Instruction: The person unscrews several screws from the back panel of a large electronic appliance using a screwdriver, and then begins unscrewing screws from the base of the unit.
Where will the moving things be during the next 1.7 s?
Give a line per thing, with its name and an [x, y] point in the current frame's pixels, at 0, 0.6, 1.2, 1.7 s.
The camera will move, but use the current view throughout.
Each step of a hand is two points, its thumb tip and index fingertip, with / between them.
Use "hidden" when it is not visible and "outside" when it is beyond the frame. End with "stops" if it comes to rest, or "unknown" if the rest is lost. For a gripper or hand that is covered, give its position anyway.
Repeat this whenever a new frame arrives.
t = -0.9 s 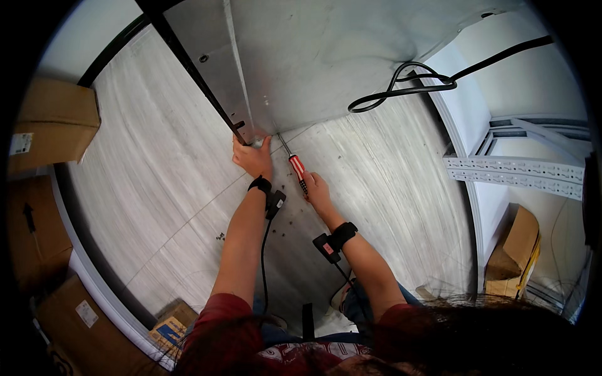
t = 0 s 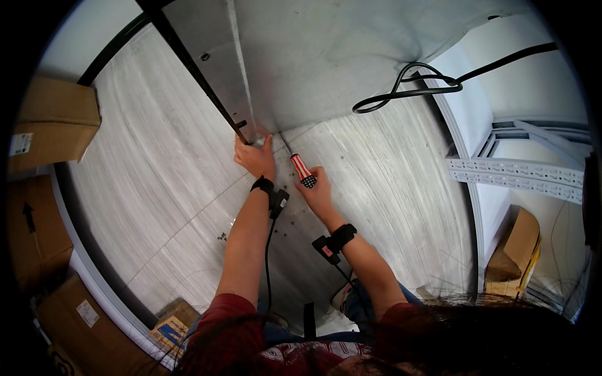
red stars-and-stripes handled screwdriver: [298, 164] [300, 166] [301, 172] [304, 185]
left hand: [269, 137]/[237, 134] [272, 137]/[239, 133] [276, 140]/[242, 130] [281, 155]/[253, 144]
right hand: [298, 177]/[310, 172] [305, 174]/[306, 181] [307, 182]/[309, 185] [313, 194]/[311, 194]

